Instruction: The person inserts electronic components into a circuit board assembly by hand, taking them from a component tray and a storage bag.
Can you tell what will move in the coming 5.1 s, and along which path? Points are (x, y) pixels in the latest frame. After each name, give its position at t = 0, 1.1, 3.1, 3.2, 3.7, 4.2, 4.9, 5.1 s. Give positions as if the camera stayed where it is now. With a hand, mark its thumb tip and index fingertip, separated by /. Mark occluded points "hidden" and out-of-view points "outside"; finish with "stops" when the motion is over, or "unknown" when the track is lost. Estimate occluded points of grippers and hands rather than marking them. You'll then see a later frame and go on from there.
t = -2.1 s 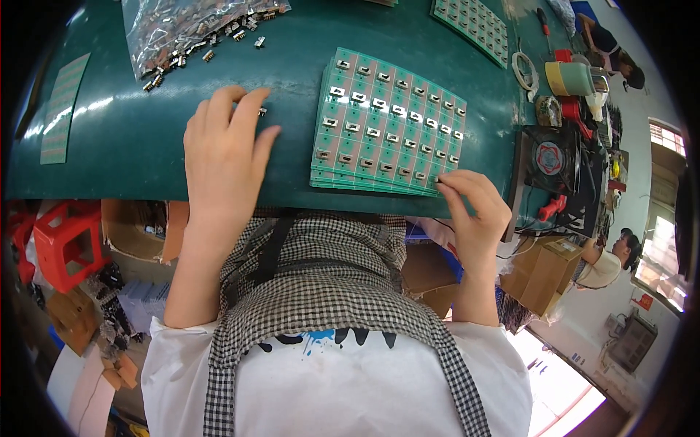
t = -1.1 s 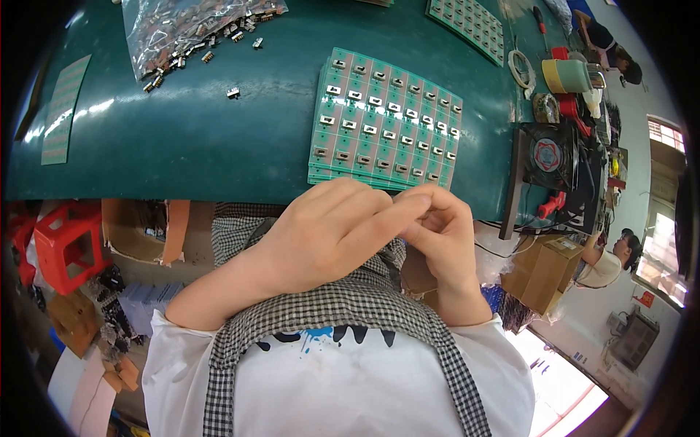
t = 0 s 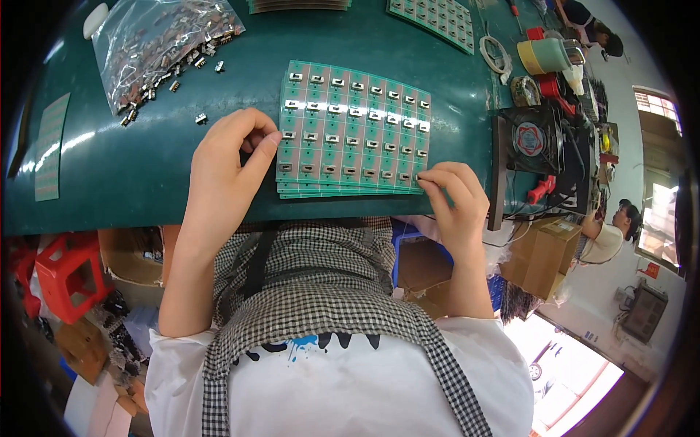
green circuit board filled with switches: (355, 128) (387, 111) (429, 7) (431, 6) (431, 8) stops
left hand: (270, 138)/(263, 136) (289, 107)/(282, 112) outside outside outside/(364, 0) outside/(363, 3) outside/(360, 1) outside/(371, 4)
right hand: (424, 182)/(427, 174) (427, 169)/(446, 129) (447, 45)/(458, 32) (448, 45)/(459, 31) (448, 46)/(459, 33) (452, 55)/(460, 42) (456, 44)/(457, 35) (470, 49)/(471, 37)

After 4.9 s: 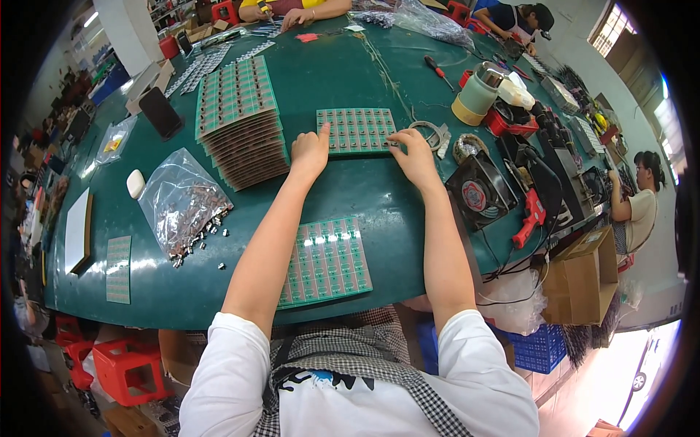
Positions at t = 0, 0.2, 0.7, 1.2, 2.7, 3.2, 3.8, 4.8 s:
small metal slide switch: (221, 265) (221, 265) (221, 265) (258, 301) hidden (266, 242) stops
small metal slide switch: hidden hidden hidden hidden (264, 268) (294, 239) (293, 240) hidden
left hand: (325, 122)/(315, 145) (333, 128)/(319, 148) (231, 278)/(219, 257) (268, 302)/(267, 295) (264, 274)/(254, 251) (237, 249)/(237, 238) (234, 249)/(235, 235) (276, 265)/(264, 232)
right hand: (392, 147)/(390, 139) (406, 144)/(402, 132) (392, 165)/(387, 149) (275, 308)/(259, 295) (275, 268)/(270, 260) (301, 241)/(298, 235) (303, 241)/(298, 236) (288, 261)/(280, 250)

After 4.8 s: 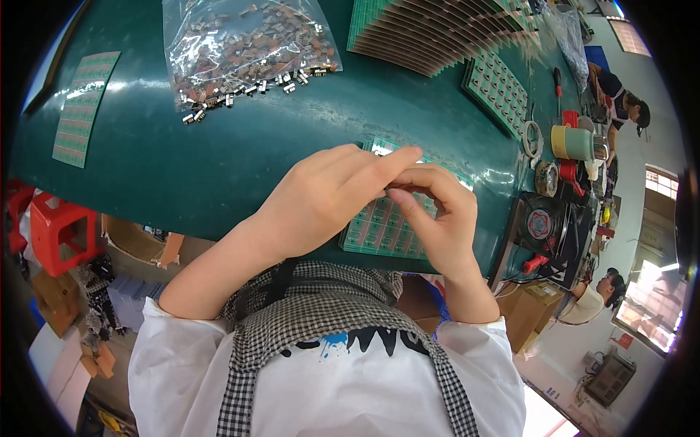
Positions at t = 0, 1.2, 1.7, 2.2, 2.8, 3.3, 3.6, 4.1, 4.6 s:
small metal slide switch: hidden (404, 199) (400, 212) (396, 220) (404, 207) (415, 168) stops
small metal slide switch: hidden hidden hidden hidden hidden hidden (296, 105) (333, 139) (377, 182)
left hand: (376, 190)/(408, 153) (377, 206)/(388, 192) (373, 217)/(386, 205) (373, 220)/(380, 212) (322, 123)/(331, 96) (296, 106)/(298, 88) (297, 109)/(295, 97) (342, 147)/(351, 134) (364, 192)/(377, 157)
right hand: (394, 194)/(392, 175) (406, 205)/(401, 191) (401, 212)/(397, 202) (398, 214)/(394, 205) (409, 207)/(401, 195) (421, 174)/(423, 165) (415, 172)/(415, 163) stops

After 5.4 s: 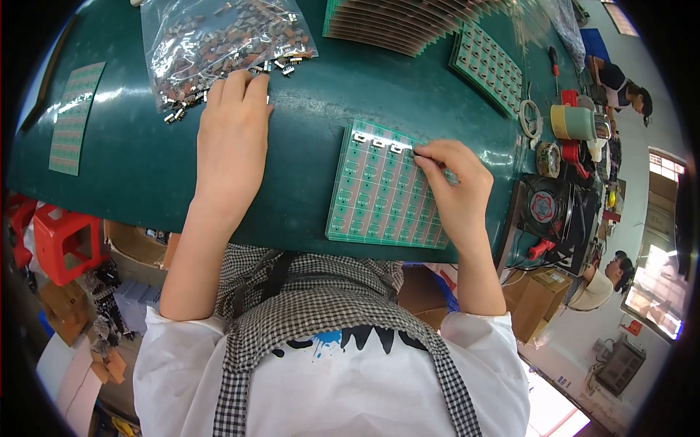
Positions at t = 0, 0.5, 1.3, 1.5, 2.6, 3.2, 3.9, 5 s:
small metal slide switch: hidden hidden (375, 180) (393, 202) (424, 158) stops
small metal slide switch: (265, 102) (265, 102) (265, 102) (265, 102) (351, 154) (382, 188) (404, 225) (436, 162)
left hand: (266, 106)/(262, 79) (314, 131)/(320, 112) (367, 188)/(390, 153) (380, 202)/(410, 167) (348, 161)/(366, 130) (375, 196)/(400, 166) (394, 230)/(431, 193) (251, 100)/(244, 90)
right hand: (421, 160)/(421, 149) (421, 162)/(419, 153) (420, 180)/(414, 157) (399, 200)/(398, 181) (432, 165)/(431, 157) (436, 174)/(430, 157) (404, 231)/(402, 213) (443, 169)/(443, 160)

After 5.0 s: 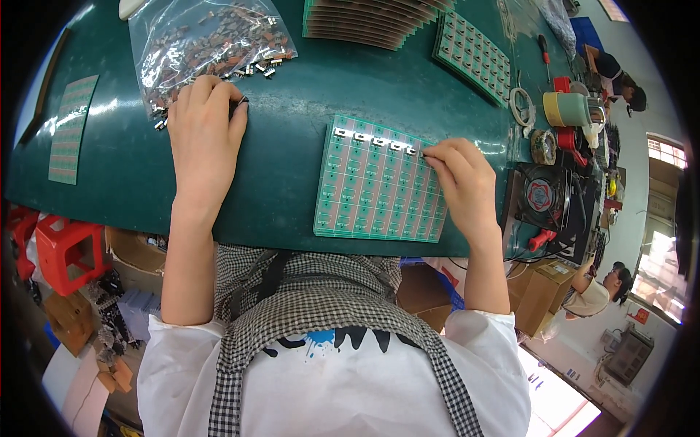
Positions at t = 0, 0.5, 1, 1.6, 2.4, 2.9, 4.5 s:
small metal slide switch: (243, 101) (386, 203) (414, 178) (438, 157) (436, 162) stops
small metal slide switch: hidden hidden hidden hidden hidden (379, 199) (449, 167)
left hand: (238, 103)/(231, 94) (369, 211)/(375, 198) (380, 218)/(400, 194) (233, 104)/(227, 82) (243, 115)/(247, 80) (368, 219)/(401, 199) unknown
right hand: (432, 161)/(431, 153) (394, 204)/(387, 184) (391, 211)/(389, 190) (442, 165)/(445, 151) (443, 167)/(442, 160) (386, 212)/(376, 189) (450, 172)/(452, 162)

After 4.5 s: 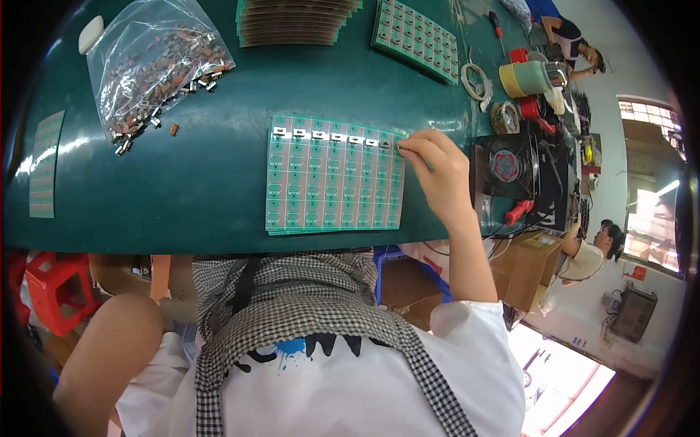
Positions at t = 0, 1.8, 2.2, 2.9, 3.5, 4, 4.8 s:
small metal slide switch: (399, 147) (384, 146) stops
small metal slide switch: (174, 130) (174, 130) (215, 136) (308, 157) (293, 160) (292, 161) (286, 161)
small metal slide switch: hidden hidden hidden hidden hidden (241, 180) (280, 226)
right hand: (404, 154)/(404, 144) (373, 186)/(368, 168) (319, 219)/(306, 201) (308, 166)/(304, 152) (302, 167)/(293, 154) (304, 170)/(292, 153) (292, 242)/(278, 222)

